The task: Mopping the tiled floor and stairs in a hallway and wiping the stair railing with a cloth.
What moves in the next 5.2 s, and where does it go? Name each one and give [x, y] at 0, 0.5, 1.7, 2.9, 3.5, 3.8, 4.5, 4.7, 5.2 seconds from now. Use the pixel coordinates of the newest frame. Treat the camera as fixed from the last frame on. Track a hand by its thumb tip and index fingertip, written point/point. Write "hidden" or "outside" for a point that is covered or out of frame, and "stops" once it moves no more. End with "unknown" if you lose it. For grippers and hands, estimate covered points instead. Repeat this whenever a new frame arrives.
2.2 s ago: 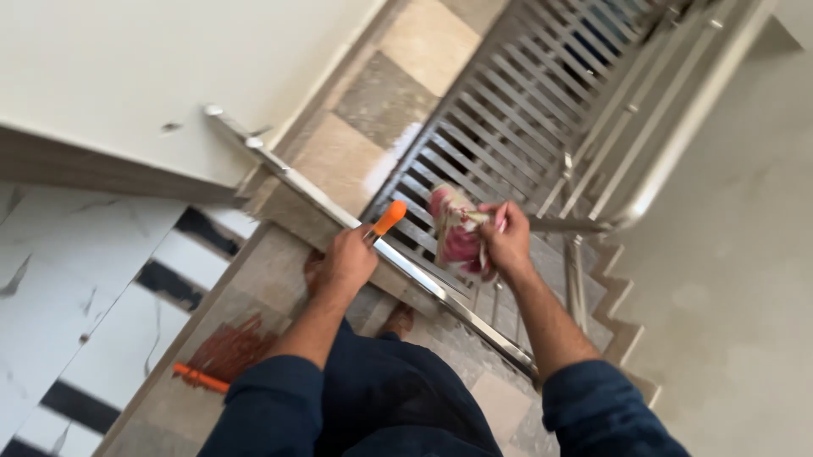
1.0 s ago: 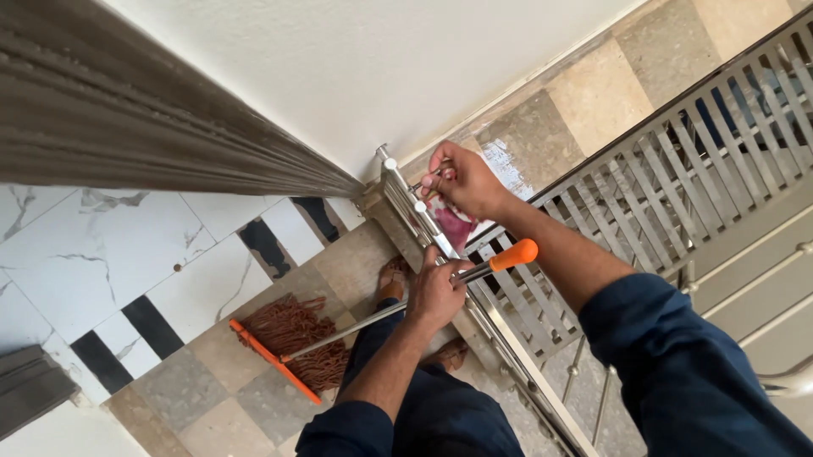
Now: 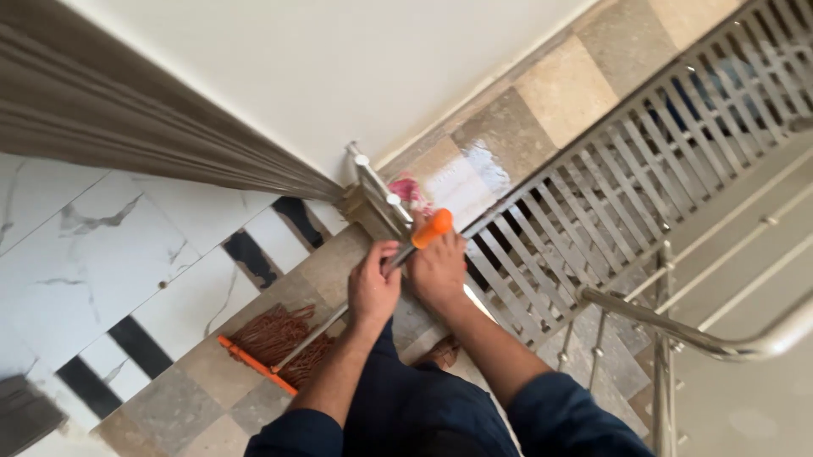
string mop with steel handle and orange grip: [340, 312] [379, 333] [391, 312] [377, 290] [356, 289] [351, 281] [370, 285] [381, 295] [414, 328]
pink floral cloth: [410, 198] [507, 327] [561, 420] [507, 400] [419, 258] [406, 231] [493, 307] [516, 308] [503, 418]
left hand: [393, 265]/[394, 245] [437, 280]/[430, 268] [386, 324]/[382, 316] [370, 305]/[367, 297] [350, 298]/[349, 284] [347, 293]/[345, 281] [360, 302]/[358, 296] [373, 308]/[370, 306] [403, 336]/[403, 332]
right hand: [404, 249]/[416, 215] [515, 373]/[522, 356] [538, 413]/[537, 397] [503, 340]/[516, 340] [385, 219]/[396, 200] [375, 196]/[377, 167] [475, 321]/[503, 306] [502, 354]/[514, 343] [504, 421]/[519, 403]

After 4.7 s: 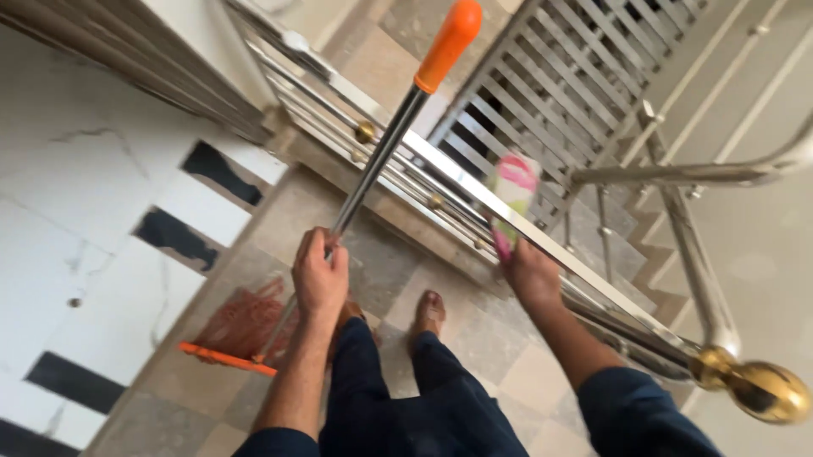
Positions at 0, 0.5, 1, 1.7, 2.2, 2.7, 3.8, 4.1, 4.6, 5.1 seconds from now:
string mop with steel handle and orange grip: [343, 222] [400, 256] [392, 264] [357, 262] [357, 260] [328, 248] [320, 246] [315, 241] [329, 242] [322, 244]
pink floral cloth: [513, 203] [530, 330] [529, 279] [451, 214] [422, 179] [353, 167] [335, 147] [390, 185] [495, 243] [537, 296]
left hand: [339, 242]/[333, 240] [389, 269]/[387, 264] [382, 270]/[383, 263] [329, 268]/[336, 264] [330, 259]/[316, 262] [311, 248]/[301, 249] [306, 248]/[295, 247] [302, 245]/[294, 245] [323, 251]/[300, 253] [327, 255]/[304, 256]
right hand: [510, 260]/[521, 244] [531, 333]/[544, 308] [523, 283]/[552, 272] [450, 217]/[451, 192] [381, 151]/[379, 135] [353, 152]/[361, 135] [337, 134]/[352, 126] [402, 185]/[400, 162] [516, 263]/[515, 253] [526, 318]/[531, 308]

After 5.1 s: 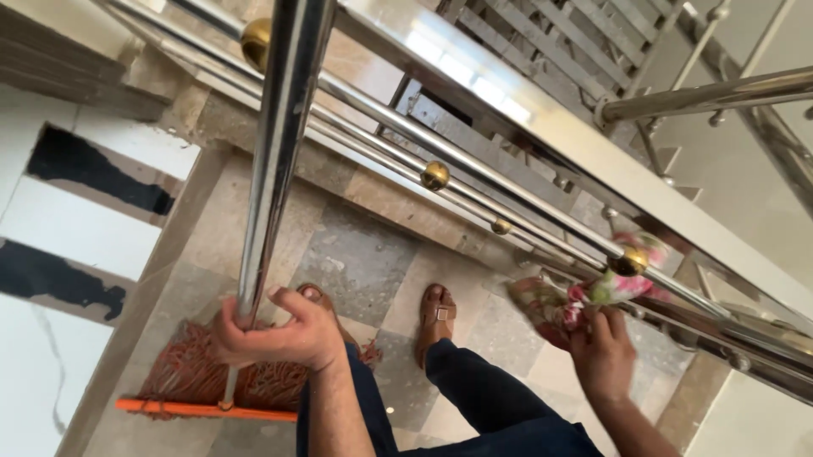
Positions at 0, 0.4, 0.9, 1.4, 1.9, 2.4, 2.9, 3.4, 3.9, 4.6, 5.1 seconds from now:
string mop with steel handle and orange grip: [253, 273] [252, 284] [271, 280] [256, 279] [239, 278] [242, 279] [235, 274] [245, 272] [242, 267] [267, 284] [318, 306]
pink floral cloth: [587, 292] [534, 268] [471, 234] [405, 197] [294, 144] [275, 136] [189, 110] [237, 127] [265, 127] [448, 208] [499, 239]
left hand: [265, 290]/[223, 301] [267, 296]/[228, 305] [268, 279]/[229, 297] [246, 275]/[207, 291] [224, 272]/[189, 285] [221, 271]/[192, 282] [214, 271]/[187, 277] [224, 269]/[195, 278] [228, 272]/[190, 284] [273, 282]/[217, 310] [305, 295]/[265, 314]
right hand: [574, 323]/[581, 310] [552, 279]/[556, 252] [501, 231]/[499, 213] [411, 179]/[401, 158] [318, 137]/[327, 102] [265, 69]/[288, 84] [185, 23]/[192, 5] [258, 96]/[274, 88] [298, 135]/[310, 106] [493, 240]/[493, 229] [510, 248]/[515, 235]

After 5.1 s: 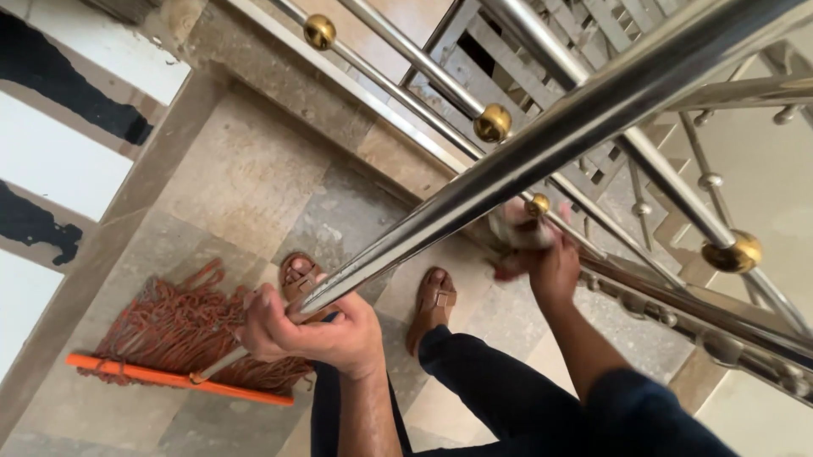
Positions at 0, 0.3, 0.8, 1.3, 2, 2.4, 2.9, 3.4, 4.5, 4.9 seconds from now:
string mop with steel handle and orange grip: [333, 287] [339, 287] [310, 284] [177, 318] [176, 324] [267, 284] [312, 300] [345, 316] outside hidden
pink floral cloth: [525, 231] [523, 177] [475, 150] [350, 48] [249, 79] [317, 67] [477, 182] [543, 233] outside [799, 263]
left hand: [317, 272]/[268, 290] [317, 267]/[275, 283] [287, 260]/[252, 274] [267, 260]/[239, 257] [254, 270]/[234, 259] [258, 278]/[233, 269] [289, 295]/[261, 289] [319, 299]/[297, 299] outside unknown
right hand: [536, 242]/[542, 229] [513, 222]/[521, 221] [431, 154]/[432, 133] [282, 34]/outside [234, 23]/outside [308, 94]/[303, 52] [468, 205]/[476, 178] [539, 257]/[547, 240] outside outside

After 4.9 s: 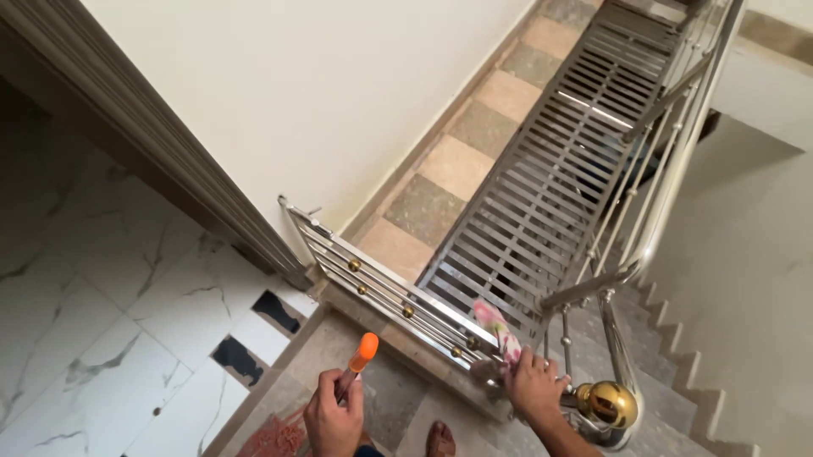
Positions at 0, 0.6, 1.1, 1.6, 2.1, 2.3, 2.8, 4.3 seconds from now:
string mop with steel handle and orange grip: [347, 381] outside outside outside outside outside outside outside
pink floral cloth: [495, 345] [500, 348] [503, 380] [503, 380] [503, 380] [503, 380] hidden hidden
left hand: [355, 376]/[340, 375] [345, 441]/[336, 429] outside unknown
right hand: [508, 367]/[526, 348] [522, 349]/[534, 338] outside outside outside outside outside outside

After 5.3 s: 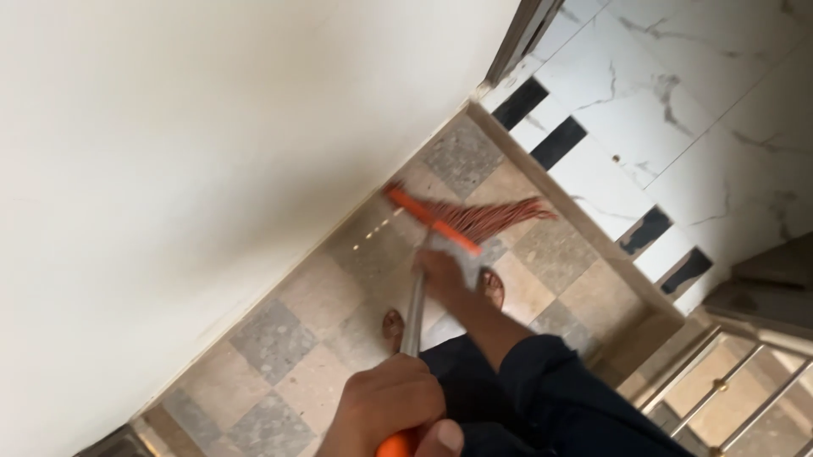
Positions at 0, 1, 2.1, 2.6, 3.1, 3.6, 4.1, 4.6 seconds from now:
string mop with steel handle and orange grip: [417, 305] [549, 249] outside [407, 304] [291, 370] [163, 437] [416, 380] [505, 413]
left hand: [454, 417]/[414, 432] [673, 369]/[633, 378] outside [375, 383]/[373, 385] outside outside [368, 445]/outside outside
right hand: [419, 272]/[419, 268] [508, 219]/[513, 210] [334, 435]/[340, 430] [413, 270]/[427, 266] [320, 330]/[337, 328] [205, 402]/[219, 402] [422, 347]/[437, 342] [475, 376]/[488, 370]

